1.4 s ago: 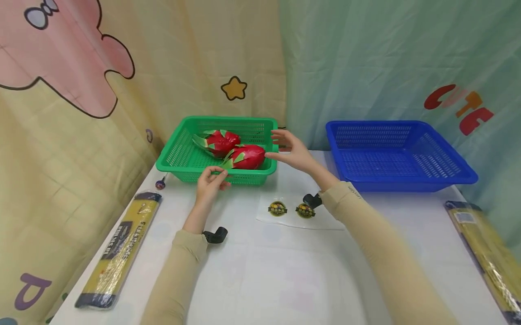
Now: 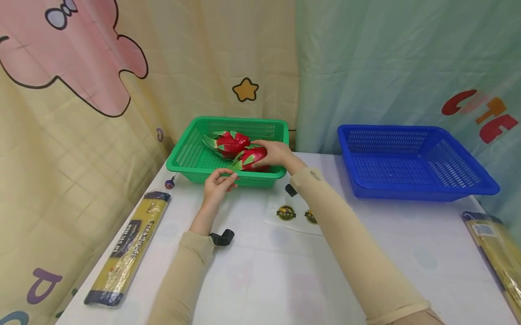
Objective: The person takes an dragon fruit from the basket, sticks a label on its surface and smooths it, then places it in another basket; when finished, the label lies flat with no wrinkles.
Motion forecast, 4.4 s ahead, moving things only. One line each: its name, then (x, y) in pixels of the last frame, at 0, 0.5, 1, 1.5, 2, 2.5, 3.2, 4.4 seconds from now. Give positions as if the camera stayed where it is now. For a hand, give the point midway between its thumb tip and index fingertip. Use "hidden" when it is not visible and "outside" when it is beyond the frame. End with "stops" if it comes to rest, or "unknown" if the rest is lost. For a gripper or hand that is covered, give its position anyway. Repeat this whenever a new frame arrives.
red dragon fruit: (253, 160) (253, 161) (252, 157) (259, 142) (304, 200) (309, 243) stops
round gold and black label: (311, 217) (311, 217) (311, 217) (311, 217) (311, 217) (311, 217) (311, 217) (330, 215)
left hand: (232, 174) (232, 174) (232, 174) (232, 174) (265, 189) (301, 235) (282, 212) (297, 218)
right hand: (249, 153) (251, 156) (253, 156) (264, 141) (307, 199) (311, 238) (324, 209) (333, 214)

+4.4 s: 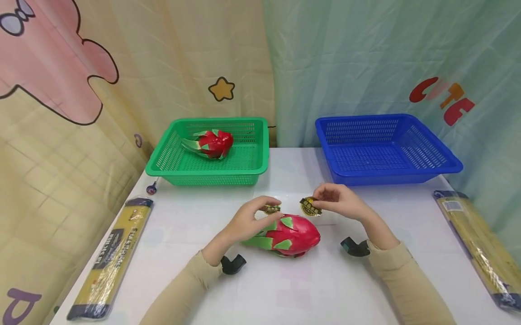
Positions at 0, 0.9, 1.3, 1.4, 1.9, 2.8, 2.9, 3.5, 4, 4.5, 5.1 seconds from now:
round gold and black label: (310, 207) (303, 230) (306, 229) (306, 230) (304, 234) stops
left hand: (280, 212) (295, 231) (297, 233) (298, 233) (304, 236) (292, 222) (290, 223) (306, 236) (305, 235) (295, 225) (292, 224)
right hand: (314, 205) (305, 224) (303, 224) (302, 224) (298, 225) (296, 220) stops

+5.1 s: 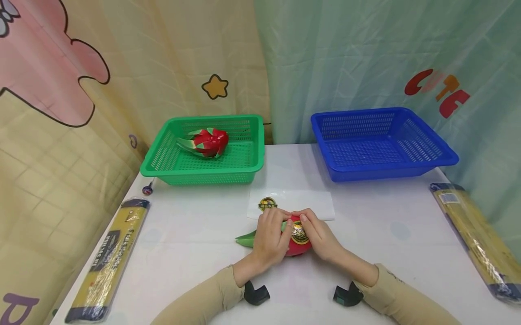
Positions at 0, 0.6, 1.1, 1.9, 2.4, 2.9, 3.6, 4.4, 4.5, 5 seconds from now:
red dragon fruit: (290, 235) (290, 235) (290, 236) (290, 236) (290, 236) (290, 236) (292, 236) (353, 207) (364, 185) (364, 137)
round gold and black label: (300, 234) (299, 233) (301, 234) (301, 235) (301, 236) (302, 234) (303, 237) (379, 201) (392, 180) (380, 135)
left hand: (288, 221) (300, 231) (296, 226) (299, 230) (294, 226) (299, 232) (303, 241) (276, 172) (281, 165) (328, 163)
right hand: (296, 217) (293, 219) (297, 216) (296, 219) (294, 220) (296, 223) (299, 234) (369, 198) (381, 177) (378, 133)

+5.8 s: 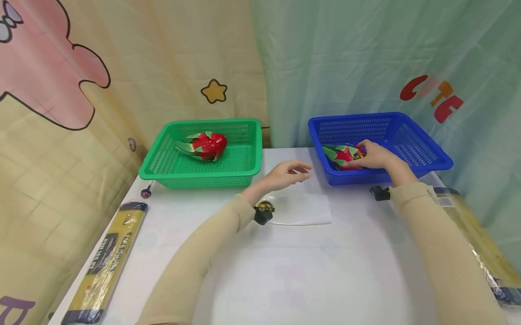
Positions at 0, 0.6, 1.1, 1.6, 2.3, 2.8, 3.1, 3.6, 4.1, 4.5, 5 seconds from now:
red dragon fruit: (207, 146) (207, 146) (207, 146) (207, 146) (207, 146) (208, 146) (208, 147) (208, 149) (208, 143) (237, 141) (286, 197)
left hand: (309, 171) (225, 115) (196, 115) (197, 124) (203, 132) (205, 131) (205, 133) (203, 140) (202, 130) (228, 125) (280, 183)
right hand: (350, 154) (274, 152) (257, 163) (255, 167) (255, 166) (255, 166) (256, 167) (255, 166) (257, 165) (265, 149) (298, 188)

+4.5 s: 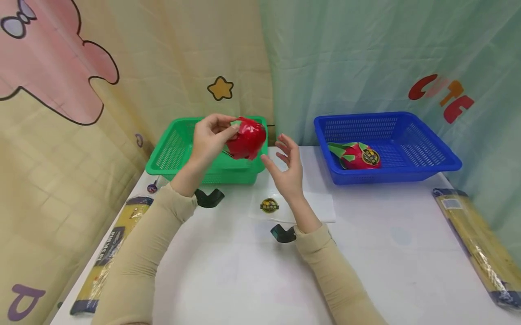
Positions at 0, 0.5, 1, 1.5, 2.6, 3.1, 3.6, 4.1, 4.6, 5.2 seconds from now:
red dragon fruit: (243, 138) (291, 195) (290, 235) (286, 241) stops
round gold and black label: (269, 206) (269, 206) (269, 206) (269, 206) (269, 206) (269, 206) (269, 206) (275, 199) (302, 206) (299, 220)
left hand: (234, 122) (285, 181) (282, 234) (275, 240) (251, 200) (251, 207) (253, 210) (252, 209) (280, 227) (283, 234)
right hand: (270, 147) (303, 186) (308, 227) (301, 235) (293, 190) (274, 194) (272, 200) (280, 194) (304, 200) (299, 214)

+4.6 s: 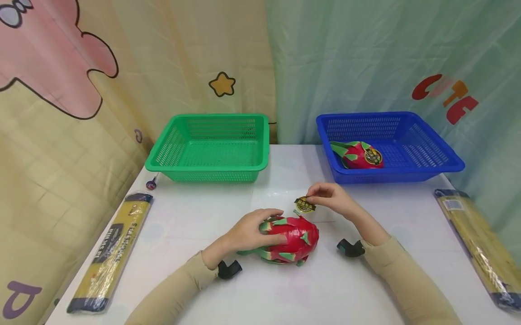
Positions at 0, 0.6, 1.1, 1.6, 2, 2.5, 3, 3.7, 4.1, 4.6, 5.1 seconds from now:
red dragon fruit: (288, 239) (289, 239) (287, 228) stops
round gold and black label: (304, 205) (302, 219) (300, 224) (300, 225) (298, 226) stops
left hand: (282, 226) (285, 234) (283, 232) (283, 233) (282, 235) (292, 218) (293, 219) (286, 212) (282, 211) (285, 211) (292, 214)
right hand: (306, 199) (301, 214) (300, 215) (299, 218) (291, 213) (288, 218) (286, 216) (287, 212) (286, 218) (288, 214) (290, 211)

